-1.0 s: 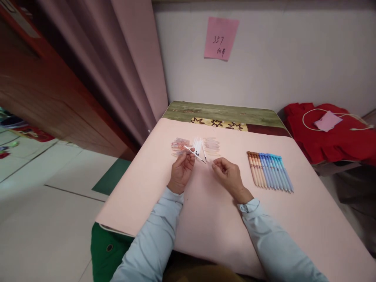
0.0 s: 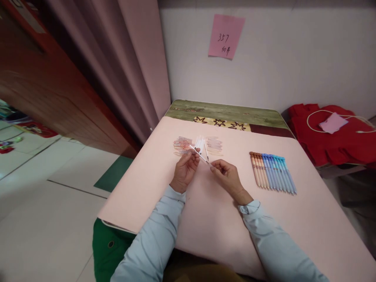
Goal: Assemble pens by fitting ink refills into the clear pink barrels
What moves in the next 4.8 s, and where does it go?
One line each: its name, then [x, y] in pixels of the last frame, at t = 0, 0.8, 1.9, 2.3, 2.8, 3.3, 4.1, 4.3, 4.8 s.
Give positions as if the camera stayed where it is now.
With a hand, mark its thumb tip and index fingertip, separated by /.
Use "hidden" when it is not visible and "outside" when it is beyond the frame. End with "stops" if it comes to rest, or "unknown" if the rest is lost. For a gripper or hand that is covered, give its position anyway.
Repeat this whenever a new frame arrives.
clear pink pen grip section: [212, 166] [214, 158] [213, 160] stops
left hand: [192, 152]/[193, 151] [201, 157]/[203, 156] [205, 157]/[205, 156] stops
right hand: [212, 168]/[211, 167] [216, 163]/[218, 163] [215, 164]/[215, 157] [216, 164]/[219, 161] [217, 163]/[217, 169] [215, 164]/[217, 167] stops

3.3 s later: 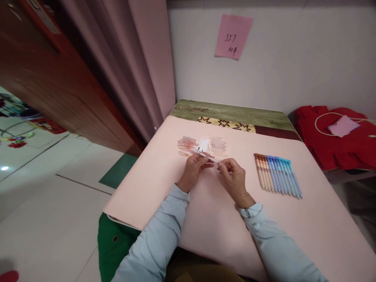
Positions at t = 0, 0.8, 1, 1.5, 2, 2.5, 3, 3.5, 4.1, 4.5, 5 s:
left hand: [209, 157]/[210, 157] [209, 158]/[210, 157] [209, 158]/[210, 157] [209, 158]/[209, 157] [209, 158]/[210, 157] [210, 158]/[201, 145] [211, 159]/[200, 144] [211, 159]/[200, 145] [209, 158]/[195, 143] [204, 154]/[198, 149] [207, 157]/[202, 148]
right hand: [219, 164]/[220, 167] [219, 164]/[220, 162] [218, 165]/[221, 164] [218, 164]/[221, 165] [217, 165]/[218, 166] [214, 168]/[215, 171] [214, 170]/[216, 174] [214, 171]/[215, 174] [214, 169]/[215, 172] [225, 162]/[220, 163] [217, 166]/[217, 168]

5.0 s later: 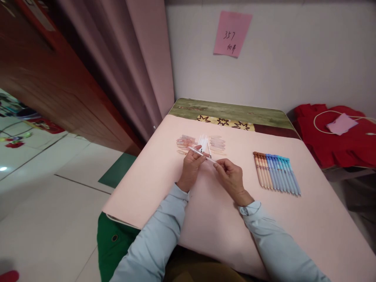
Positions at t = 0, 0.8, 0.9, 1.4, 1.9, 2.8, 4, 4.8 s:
clear pink pen barrel: [196, 151] [202, 152] [209, 154] [266, 194] [240, 178] [218, 171] [267, 192] [251, 159]
clear pink pen grip section: [212, 161] [213, 163] [222, 165] [285, 204] [251, 200] [224, 192] [287, 199] [265, 183]
left hand: [206, 156]/[201, 147] [213, 161]/[208, 149] [211, 160]/[207, 151] [205, 158]/[205, 155] [231, 184]/[231, 177] [224, 185]/[229, 186] [210, 167]/[210, 167] [208, 167]/[209, 167]
right hand: [215, 164]/[216, 166] [215, 166]/[215, 165] [224, 169]/[224, 167] [293, 209]/[290, 204] [258, 205]/[252, 202] [222, 198]/[220, 201] [292, 203]/[292, 196] [256, 168]/[257, 169]

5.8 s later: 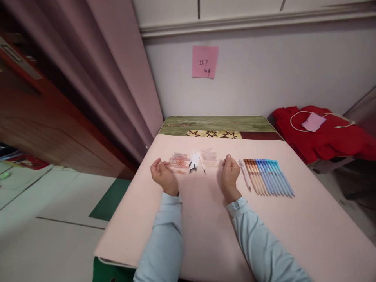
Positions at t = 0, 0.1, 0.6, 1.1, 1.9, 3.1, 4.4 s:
clear pink pen barrel: [168, 164] [167, 165] [167, 164] [166, 163] [169, 168] [195, 163] [194, 165]
clear pink pen grip section: hidden [214, 163] [211, 164] [209, 164] [209, 166] [207, 159] [206, 161]
right hand: [230, 156]/[224, 165] [230, 155]/[223, 162] [215, 164]/[217, 164] [212, 167]/[214, 167] [213, 168]/[213, 169] [209, 162]/[208, 159] [209, 157]/[208, 160]

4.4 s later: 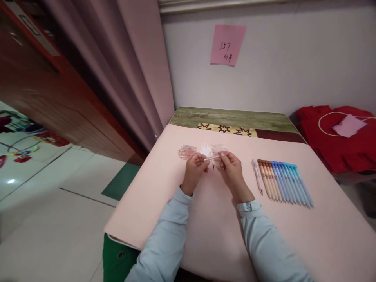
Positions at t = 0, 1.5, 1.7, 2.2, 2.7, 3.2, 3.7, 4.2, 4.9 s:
left hand: [211, 161]/[206, 160] [203, 156]/[201, 155] [203, 156]/[201, 155] [202, 157]/[200, 154] [213, 161]/[211, 157] [213, 162]/[211, 158] [212, 160]/[209, 158] [213, 162]/[209, 158] [214, 163]/[212, 159]

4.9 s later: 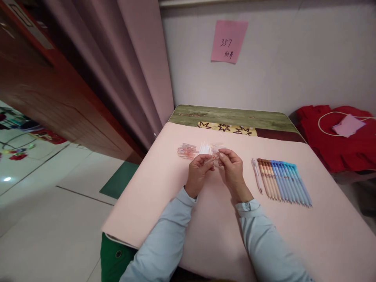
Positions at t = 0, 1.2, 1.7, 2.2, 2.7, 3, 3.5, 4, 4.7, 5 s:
clear pink pen barrel: [207, 160] [208, 156] [203, 156] [204, 158] [192, 156] [190, 153] [190, 156] [190, 156] [184, 151] [183, 151]
white ink refill: [212, 160] [212, 160] [212, 160] [212, 160] [212, 160] [212, 158] [212, 158] [212, 159] [199, 158] [198, 159]
left hand: [214, 162]/[211, 158] [209, 159]/[205, 158] [201, 155]/[200, 158] [206, 155]/[206, 156] [192, 154]/[195, 154] [190, 152]/[194, 151] [194, 155]/[195, 155] [194, 155]/[195, 154] [186, 149]/[190, 150] [187, 150]/[191, 152]
right hand: [220, 155]/[220, 152] [225, 151]/[225, 151] [220, 155]/[220, 158] [213, 158]/[217, 159] [224, 153]/[223, 156] [213, 162]/[217, 160] [218, 163]/[218, 165] [217, 162]/[218, 164] [209, 163]/[208, 163] [210, 163]/[209, 163]

